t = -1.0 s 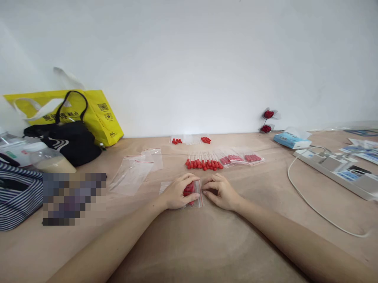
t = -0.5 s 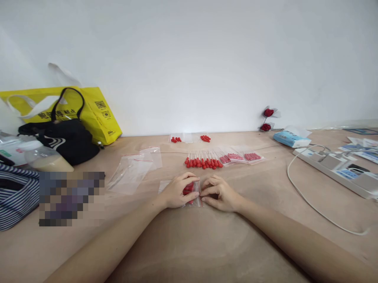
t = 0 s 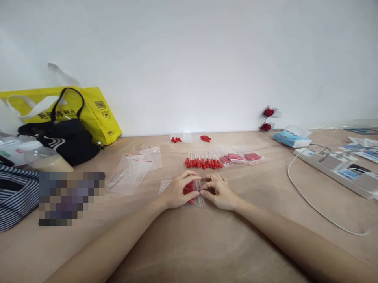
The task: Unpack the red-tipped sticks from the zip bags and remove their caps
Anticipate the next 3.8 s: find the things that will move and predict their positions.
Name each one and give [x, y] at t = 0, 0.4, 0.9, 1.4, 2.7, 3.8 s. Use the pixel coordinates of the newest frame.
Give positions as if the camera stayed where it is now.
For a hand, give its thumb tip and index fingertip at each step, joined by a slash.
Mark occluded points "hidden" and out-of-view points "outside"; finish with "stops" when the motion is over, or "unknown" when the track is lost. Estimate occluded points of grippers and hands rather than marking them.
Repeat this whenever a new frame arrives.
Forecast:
left hand: [198, 193]/[203, 180] [197, 193]/[203, 190] [196, 189]/[199, 192] [194, 189]/[198, 192] [195, 190]/[195, 194] [182, 201]/[190, 185]

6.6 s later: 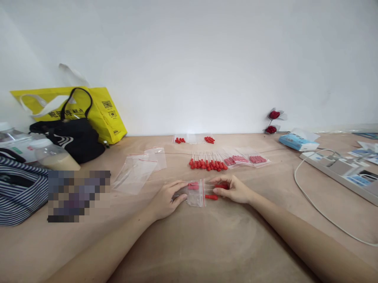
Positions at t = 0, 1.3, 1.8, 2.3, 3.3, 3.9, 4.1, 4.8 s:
bunch of red-tipped sticks: [220, 187] [196, 181] [182, 165] [183, 166] [186, 167] [189, 165] stops
bunch of red-tipped sticks: [193, 186] hidden [195, 186] [195, 186] [195, 186] [193, 185] [195, 185] [205, 188]
left hand: [185, 195]/[190, 185] [193, 168]/[194, 172] [184, 152]/[184, 154] unknown
right hand: [214, 192]/[210, 184] [189, 178]/[192, 177] [211, 183]/[211, 185] [210, 189]/[209, 191] [205, 191]/[201, 191] [199, 191]/[196, 187] [198, 193]/[192, 186] [204, 193]/[204, 189]

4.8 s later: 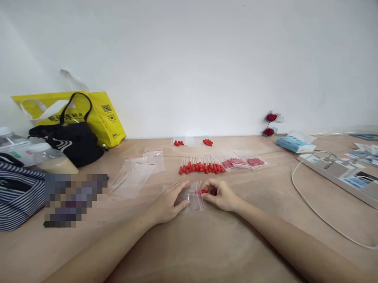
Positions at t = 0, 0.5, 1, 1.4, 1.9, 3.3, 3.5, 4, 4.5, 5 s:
clear zip bag: [185, 199] [184, 200] [182, 200] [182, 200] [182, 200] [182, 200] [182, 200] [182, 200] [140, 181] [137, 179]
bunch of red-tipped sticks: [203, 191] [236, 175] [199, 180] [180, 166] stops
left hand: [188, 201]/[190, 183] [188, 202]/[192, 189] [196, 174]/[197, 176] [184, 151]/[183, 153] [185, 151]/[184, 151] [182, 166]/[183, 162] [183, 173]/[185, 172] [188, 192]/[191, 188] [143, 171]/[138, 175] [151, 181]/[148, 170]
right hand: [202, 196]/[201, 192] [238, 176]/[235, 173] [201, 182]/[201, 180] [213, 184]/[212, 185] [213, 187]/[210, 186] [212, 188]/[209, 187] [213, 188]/[209, 187] [206, 203]/[203, 201] [232, 172]/[226, 166] [248, 161]/[249, 162]

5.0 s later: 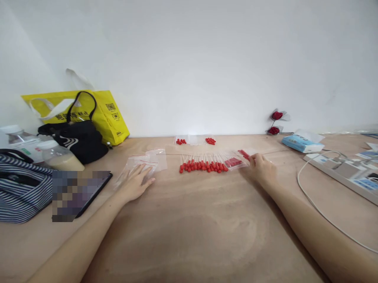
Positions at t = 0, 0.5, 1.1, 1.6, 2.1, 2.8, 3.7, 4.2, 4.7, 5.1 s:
clear zip bag: [243, 156] [200, 183] [191, 202] [189, 203] [189, 204] [190, 204] [189, 212] [189, 213] [190, 206] [195, 204]
bunch of red-tipped sticks: hidden [216, 183] [199, 204] [199, 204] [199, 204] [199, 204] [198, 209] [197, 209] [200, 204] [201, 204]
bunch of red-tipped sticks: hidden [211, 171] hidden hidden hidden hidden hidden hidden hidden [198, 194]
left hand: [153, 179]/[151, 168] [156, 168]/[160, 165] [200, 198]/[207, 191] [202, 192]/[210, 194] [203, 191]/[207, 195] [205, 193]/[209, 195] [206, 198]/[201, 203] [206, 199]/[201, 203] [206, 196]/[201, 203] [195, 208]/[204, 191]
right hand: [252, 160]/[252, 161] [221, 172]/[223, 178] [211, 193]/[209, 196] [215, 201]/[210, 203] [214, 201]/[209, 203] [212, 198]/[211, 199] [209, 205]/[213, 209] [211, 206]/[213, 209] [211, 205]/[215, 208] [215, 202]/[209, 201]

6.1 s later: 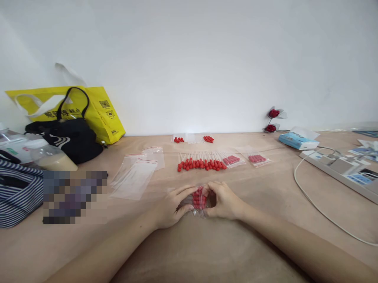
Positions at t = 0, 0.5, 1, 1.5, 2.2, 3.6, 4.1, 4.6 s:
bunch of red-tipped sticks: [200, 202] [202, 201] [208, 198] [221, 195] [242, 170] hidden [172, 167] [174, 167]
right hand: [204, 213]/[206, 198] [206, 211]/[207, 199] [208, 208]/[207, 199] [220, 204]/[218, 192] [238, 176]/[238, 173] [213, 196]/[210, 198] [213, 193]/[214, 196] [203, 195]/[200, 190]

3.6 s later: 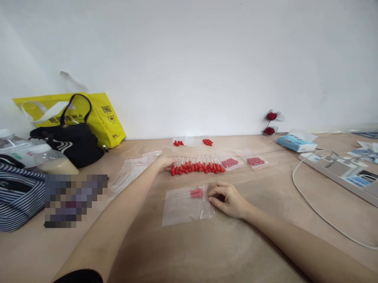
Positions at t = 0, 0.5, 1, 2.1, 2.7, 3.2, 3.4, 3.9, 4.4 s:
bunch of red-tipped sticks: [197, 193] [197, 193] [196, 193] [213, 197] [239, 181] [205, 190] [195, 192] [170, 167] [166, 170]
right hand: [212, 200]/[209, 201] [212, 197]/[213, 200] [202, 198]/[199, 193] [212, 205]/[214, 196] [236, 188]/[236, 186] [208, 196]/[205, 193] [205, 205]/[200, 195] [213, 196]/[207, 193] [213, 198]/[207, 196]

